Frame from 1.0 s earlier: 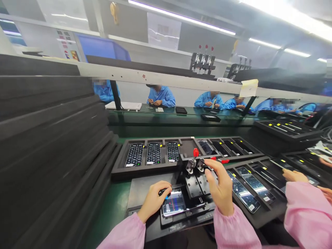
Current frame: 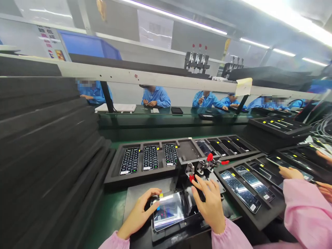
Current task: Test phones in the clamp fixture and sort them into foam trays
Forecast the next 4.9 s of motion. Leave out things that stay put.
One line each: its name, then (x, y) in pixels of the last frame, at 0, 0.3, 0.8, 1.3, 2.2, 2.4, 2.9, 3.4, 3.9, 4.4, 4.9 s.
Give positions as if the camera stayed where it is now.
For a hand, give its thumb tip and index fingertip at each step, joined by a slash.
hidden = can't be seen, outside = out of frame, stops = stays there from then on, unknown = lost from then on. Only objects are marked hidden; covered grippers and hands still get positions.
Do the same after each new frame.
smartphone with yellow sticker: (172, 210) (173, 209) (172, 210) (172, 210) (172, 210) (172, 210) (172, 210) (173, 209) (173, 210) (183, 207) (183, 206)
black sliding phone holder: (175, 224) (175, 224) (175, 224) (175, 224) (175, 224) (175, 224) (175, 224) (175, 224) (175, 224) (185, 220) (186, 220)
red-handled toggle clamp: (191, 178) (192, 179) (192, 179) (192, 178) (192, 178) (192, 179) (192, 179) (192, 179) (192, 179) (196, 156) (196, 156)
red-handled toggle clamp: (210, 158) (210, 158) (210, 158) (210, 158) (210, 158) (210, 158) (210, 158) (210, 158) (210, 158) (210, 158) (203, 175)
left hand: (159, 201)/(161, 196) (157, 196)/(160, 189) (157, 198)/(159, 190) (158, 199)/(160, 191) (158, 199)/(160, 191) (158, 200)/(160, 191) (158, 200)/(160, 191) (153, 244)/(157, 194) (154, 243)/(159, 196) (172, 242)/(173, 194) (171, 238)/(175, 200)
right hand: (196, 191)/(198, 177) (208, 192)/(205, 183) (201, 187)/(198, 186) (193, 180)/(193, 181) (193, 180)/(192, 182) (192, 182)/(192, 182) (191, 182)/(192, 183) (190, 181)/(192, 184) (190, 180)/(192, 184) (214, 165)/(217, 156) (205, 189)/(203, 181)

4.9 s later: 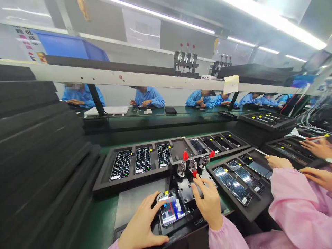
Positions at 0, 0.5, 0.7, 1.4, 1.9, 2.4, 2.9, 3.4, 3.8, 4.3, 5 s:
smartphone with yellow sticker: (176, 207) (176, 207) (176, 207) (175, 207) (175, 206) (175, 206) (177, 206) (186, 200) stops
black sliding phone holder: (178, 221) (178, 221) (178, 221) (178, 221) (178, 221) (178, 221) (180, 219) (189, 213) stops
red-handled toggle clamp: (195, 174) (195, 174) (195, 173) (195, 174) (195, 174) (195, 174) (202, 162) stops
red-handled toggle clamp: (212, 154) (212, 154) (212, 154) (212, 154) (212, 154) (212, 154) (211, 154) (207, 172) (205, 171) stops
left hand: (164, 241)/(167, 202) (164, 240)/(164, 199) (164, 240)/(164, 198) (164, 240)/(164, 197) (164, 241)/(164, 197) (165, 240)/(164, 197) (170, 242)/(169, 198) (182, 233)/(178, 197) (181, 230)/(176, 194) stops
right hand: (196, 188)/(194, 179) (197, 176)/(198, 177) (195, 175)/(198, 178) (194, 175)/(199, 181) (193, 176)/(199, 181) (193, 175)/(198, 180) (206, 159)/(215, 148) (212, 180)/(208, 174) (212, 178)/(211, 174) (207, 176)/(206, 174) (206, 175)/(207, 173)

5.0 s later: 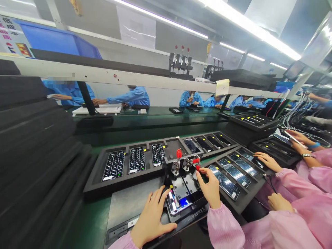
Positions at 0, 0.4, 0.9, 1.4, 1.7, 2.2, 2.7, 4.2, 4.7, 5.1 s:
smartphone with yellow sticker: (182, 198) (182, 198) (182, 198) (183, 197) (162, 208) (132, 224) (135, 222) (176, 149) (173, 146) hidden
black sliding phone holder: (185, 210) (185, 210) (185, 210) (185, 210) (165, 222) (127, 244) (137, 206) stops
red-handled toggle clamp: (198, 167) (198, 167) (198, 167) (198, 167) (207, 160) stops
left hand: (174, 226)/(171, 190) (175, 225)/(171, 190) (174, 226)/(171, 190) (174, 225)/(171, 190) (143, 236)/(149, 196) outside/(116, 204) outside/(126, 200) unknown
right hand: (198, 173)/(199, 170) (197, 173)/(199, 171) (197, 172)/(199, 171) (197, 171)/(200, 171) (218, 175)/(221, 170) (147, 213)/(146, 214) (151, 213)/(138, 195) (170, 150)/(177, 138) (199, 122)/(200, 117) unknown

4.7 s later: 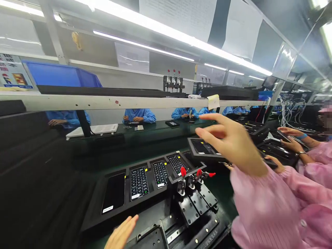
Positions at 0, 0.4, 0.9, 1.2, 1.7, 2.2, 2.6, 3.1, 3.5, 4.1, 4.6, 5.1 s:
smartphone with yellow sticker: (201, 147) (201, 147) (201, 147) (201, 147) (126, 190) (123, 183) outside outside outside outside outside outside
black sliding phone holder: (149, 241) (149, 241) (149, 241) (149, 241) (149, 241) (149, 241) (149, 241) (149, 241) (149, 241) (149, 241) (149, 241) outside
black foam tray: (213, 152) (213, 152) (213, 152) (213, 152) (213, 152) (213, 152) (213, 152) (213, 152) (159, 176) (148, 178) stops

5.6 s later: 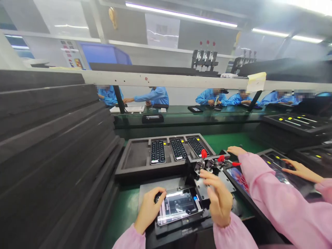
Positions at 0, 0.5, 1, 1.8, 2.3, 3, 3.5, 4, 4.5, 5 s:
red-handled toggle clamp: (204, 154) (204, 153) (204, 154) (200, 176) stops
left hand: (165, 192)/(167, 194) (168, 192)/(169, 199) (174, 192)/(176, 198) (170, 196)/(174, 185) (167, 191)/(171, 183) (161, 176)/(164, 170) (163, 167)/(164, 158) (163, 169)/(164, 154) (160, 164)/(162, 153) (156, 159)/(159, 152)
right hand: (209, 188)/(203, 185) (207, 162)/(205, 154) (204, 162)/(202, 150) (201, 212)/(201, 195) (171, 232)/(171, 214) (187, 229)/(183, 220) (269, 220)/(253, 213) (183, 221)/(184, 206) (189, 216)/(186, 206) (194, 216)/(189, 211)

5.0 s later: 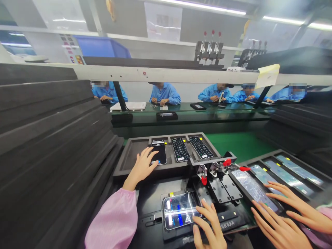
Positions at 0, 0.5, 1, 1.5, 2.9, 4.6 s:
smartphone with yellow sticker: (182, 210) (182, 210) (182, 210) (183, 210) (184, 209) (188, 206)
black sliding phone holder: (183, 228) (183, 228) (183, 228) (183, 228) (188, 226) (187, 213)
red-handled toggle clamp: (204, 181) (204, 181) (204, 180) hidden (209, 159) (209, 159)
left hand: (157, 161)/(159, 153) (157, 162)/(159, 154) (163, 203)/(165, 181) (166, 242)/(168, 194) (176, 243)/(174, 206) (158, 147)/(157, 141)

